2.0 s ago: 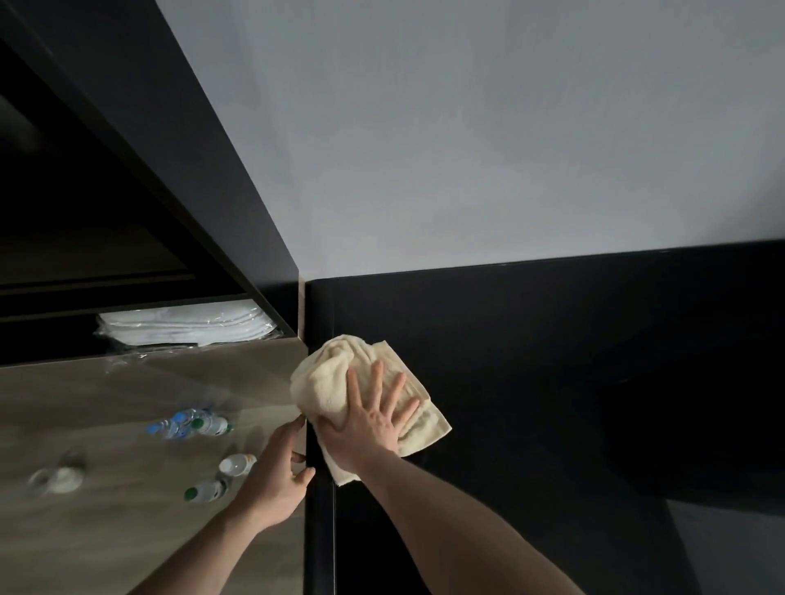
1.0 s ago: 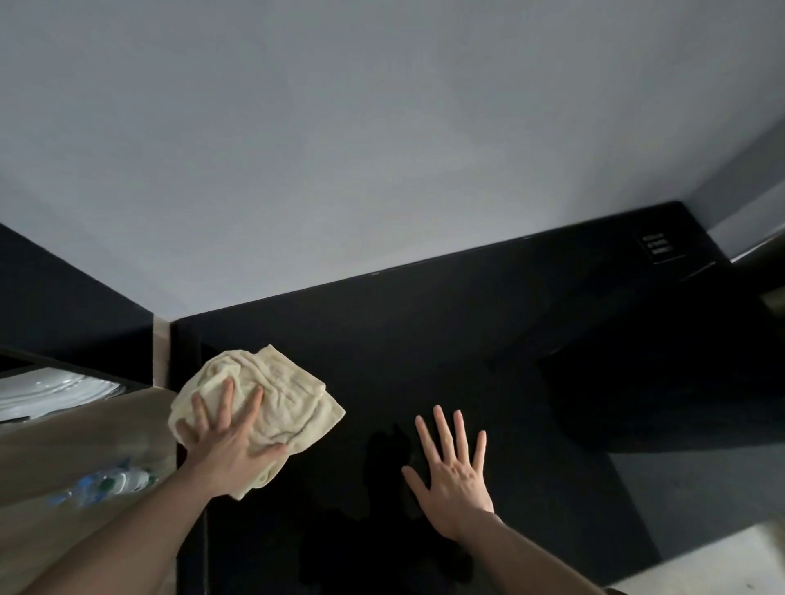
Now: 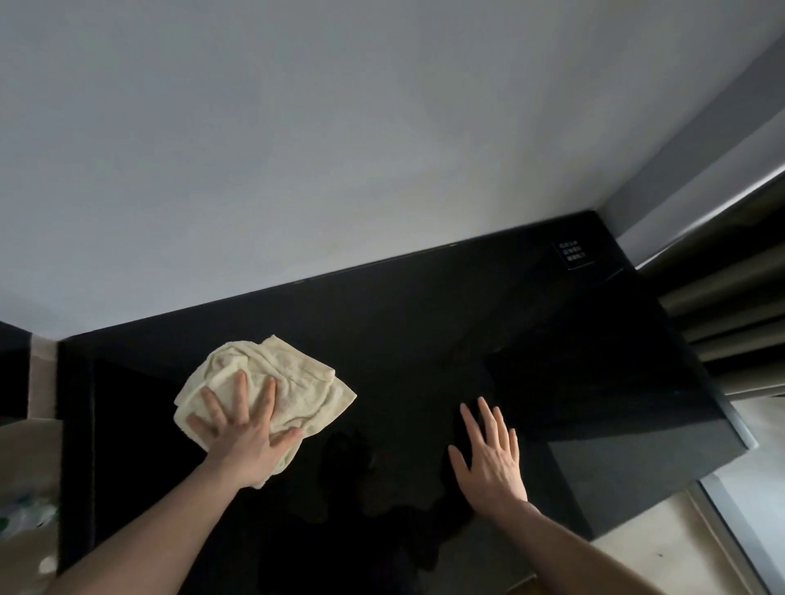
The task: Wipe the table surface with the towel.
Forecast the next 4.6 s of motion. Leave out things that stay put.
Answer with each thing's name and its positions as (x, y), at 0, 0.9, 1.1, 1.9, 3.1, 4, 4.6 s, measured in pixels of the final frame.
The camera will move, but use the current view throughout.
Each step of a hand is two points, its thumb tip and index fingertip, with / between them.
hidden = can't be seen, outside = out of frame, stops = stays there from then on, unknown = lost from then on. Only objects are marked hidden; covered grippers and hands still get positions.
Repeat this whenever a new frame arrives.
cream towel: (260, 402) (518, 322) (550, 307) (608, 258) (555, 300) (610, 280) (524, 258)
left hand: (305, 426)/(272, 383) (544, 353)/(521, 313) (577, 337)/(549, 302) (635, 277)/(615, 251) (574, 322)/(559, 289) (471, 350)/(430, 304) (463, 361)/(428, 303)
right hand: (452, 445)/(467, 403) (619, 366)/(624, 346) (624, 362)/(628, 339) (627, 362)/(632, 340) (615, 367)/(616, 349) (577, 293)/(598, 261) (499, 284)/(501, 248)

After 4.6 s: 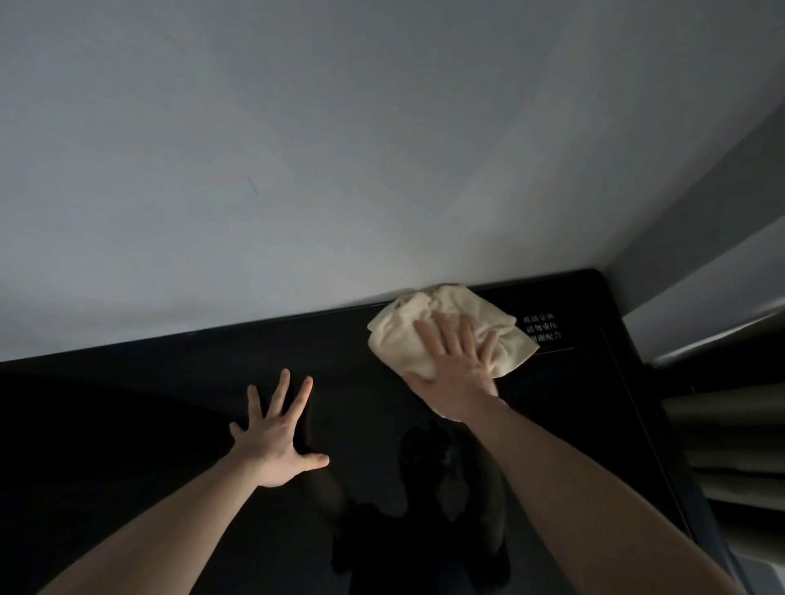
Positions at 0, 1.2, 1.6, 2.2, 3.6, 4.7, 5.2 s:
cream towel: (450, 336) (328, 369) (202, 416) (288, 388) (196, 400) (223, 402) (428, 414)
left hand: (329, 465)/(309, 380) (152, 492)/(144, 432) (45, 536)/(25, 471) outside outside (35, 533)/(16, 460) (215, 542)/(182, 448)
right hand: (406, 368)/(425, 319) (279, 386)/(312, 344) (159, 443)/(195, 389) (234, 389)/(286, 361) (154, 401)/(207, 372) (181, 425)/(209, 375) (372, 418)/(416, 382)

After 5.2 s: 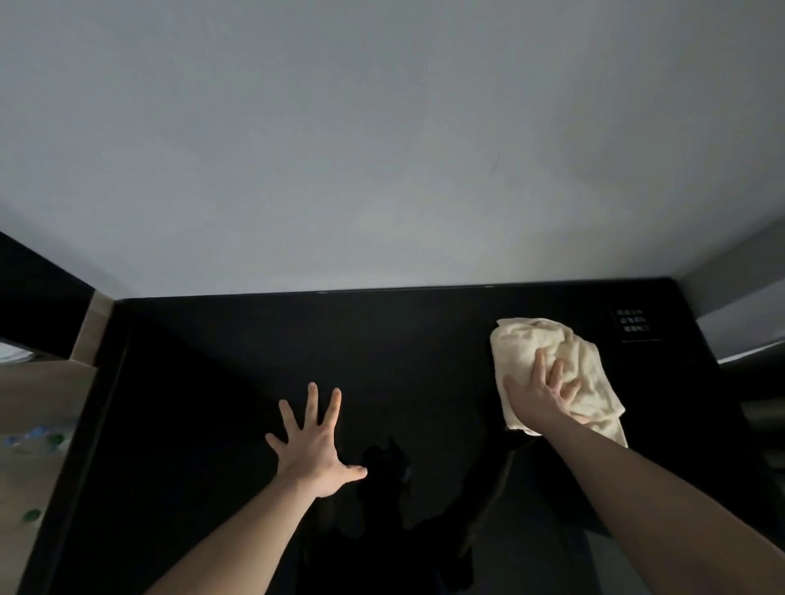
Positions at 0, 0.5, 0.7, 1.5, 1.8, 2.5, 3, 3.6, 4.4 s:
cream towel: (554, 378) (513, 372) (561, 350) (665, 315) (672, 342) (386, 370) (434, 373) (360, 367) (183, 378)
left hand: (370, 470)/(333, 388) (400, 449)/(386, 366) (463, 426)/(443, 347) (488, 407)/(475, 321) (492, 405)/(471, 322) (266, 466)/(248, 421) (251, 460)/(236, 414) (146, 459)/(99, 418) (146, 498)/(98, 421)
right hand: (504, 378)/(537, 353) (472, 380)/(497, 346) (522, 357)/(545, 326) (636, 309)/(657, 293) (630, 333)/(661, 321) (341, 377)/(376, 343) (390, 380)/(427, 347) (313, 360)/(358, 339) (148, 406)/(170, 357)

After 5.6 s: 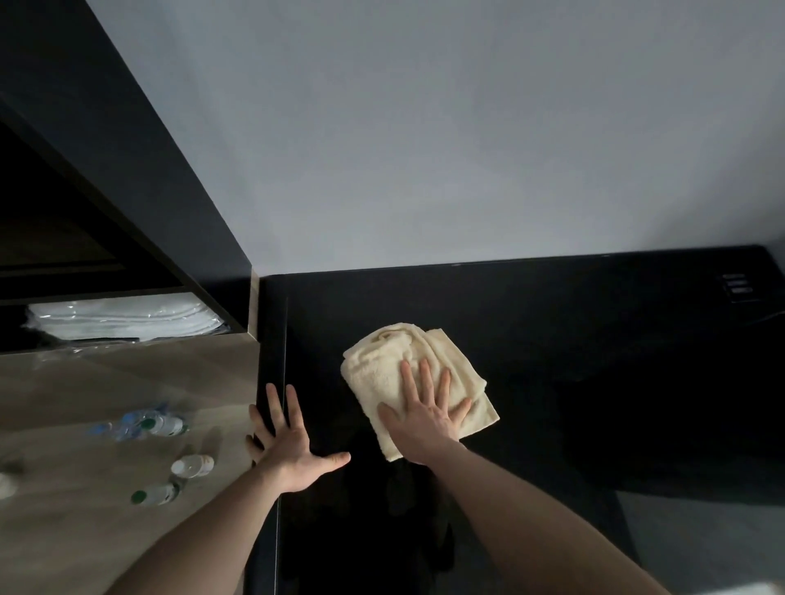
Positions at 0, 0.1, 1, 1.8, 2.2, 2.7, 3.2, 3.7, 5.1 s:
cream towel: (415, 386) (437, 395) (610, 390) outside outside outside outside (657, 388) (343, 398)
left hand: (353, 455)/(285, 388) (354, 454)/(285, 387) (492, 455)/(493, 383) (619, 418)/(614, 341) (627, 417)/(624, 336) (619, 416)/(619, 334) (625, 413)/(611, 341) (479, 437)/(445, 381) (376, 425)/(345, 367)
right hand: (381, 404)/(405, 360) (402, 407)/(429, 367) (563, 386)/(605, 365) (770, 342)/outside (746, 382)/outside (772, 336)/outside (736, 353)/(782, 348) (594, 385)/(641, 363) (478, 491)/(497, 439)

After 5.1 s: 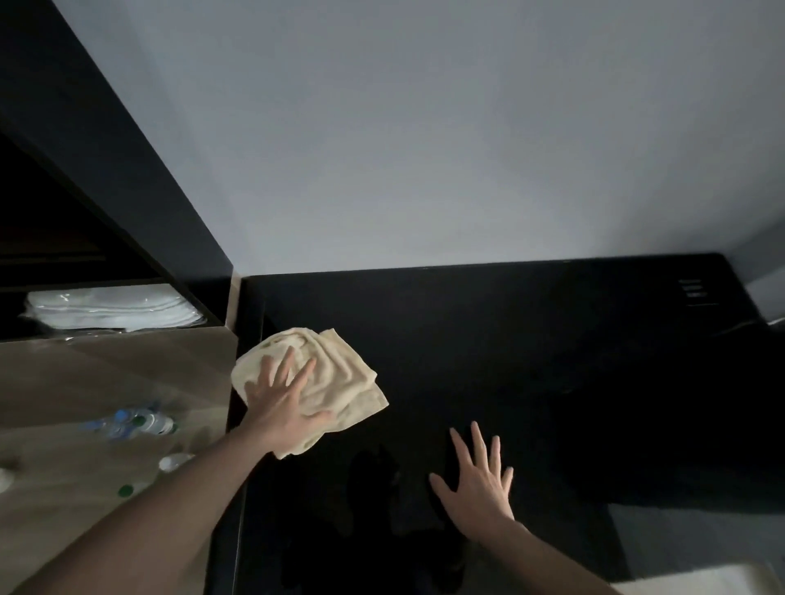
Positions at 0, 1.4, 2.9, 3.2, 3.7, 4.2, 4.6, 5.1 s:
cream towel: (308, 385) (499, 372) (705, 350) (754, 352) (696, 379) (530, 428) (535, 403) (419, 397)
left hand: (336, 409)/(313, 358) (519, 410)/(525, 376) (725, 384)/(732, 358) (777, 385)/(784, 362) (705, 414)/(718, 394) (542, 471)/(556, 435) (555, 443)/(562, 403) (441, 432)/(433, 387)
right hand: (431, 475)/(453, 427) (650, 468)/(675, 447) (706, 462)/(728, 447) (700, 464)/(720, 447) (711, 470)/(722, 448) (623, 509)/(643, 465) (619, 487)/(641, 448) (530, 477)/(536, 425)

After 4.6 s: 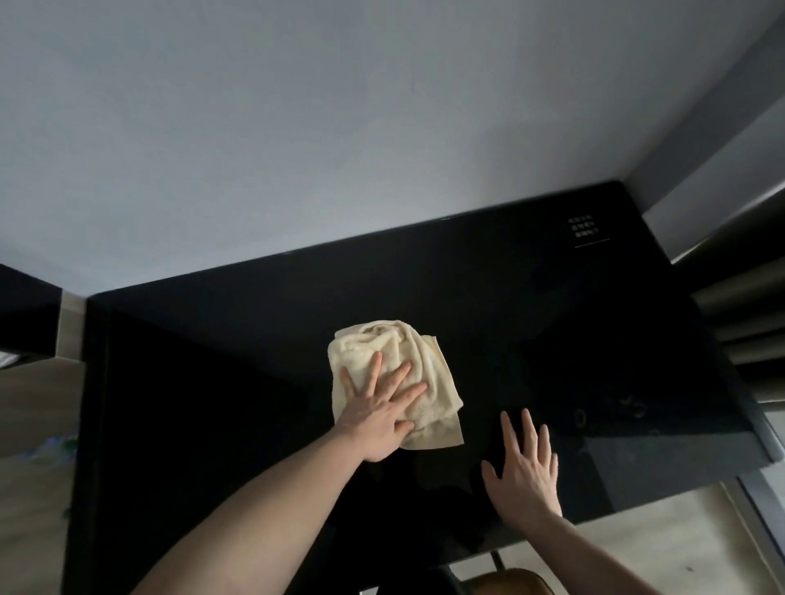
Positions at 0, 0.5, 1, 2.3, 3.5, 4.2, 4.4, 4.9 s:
cream towel: (394, 384) (267, 399) (114, 445) (447, 379) (586, 383) (719, 356) (736, 408) (676, 311)
left hand: (414, 422)/(424, 379) (291, 431)/(285, 385) (138, 477)/(131, 420) (468, 418)/(480, 383) (443, 421)/(435, 360) (506, 398)/(503, 328) stops
right hand: (485, 455)/(511, 411) (385, 463)/(393, 407) (308, 504)/(339, 449) (525, 465)/(550, 418) (522, 381)/(561, 346) (660, 352)/(699, 325) (660, 415)/(706, 380) (626, 327)/(642, 288)

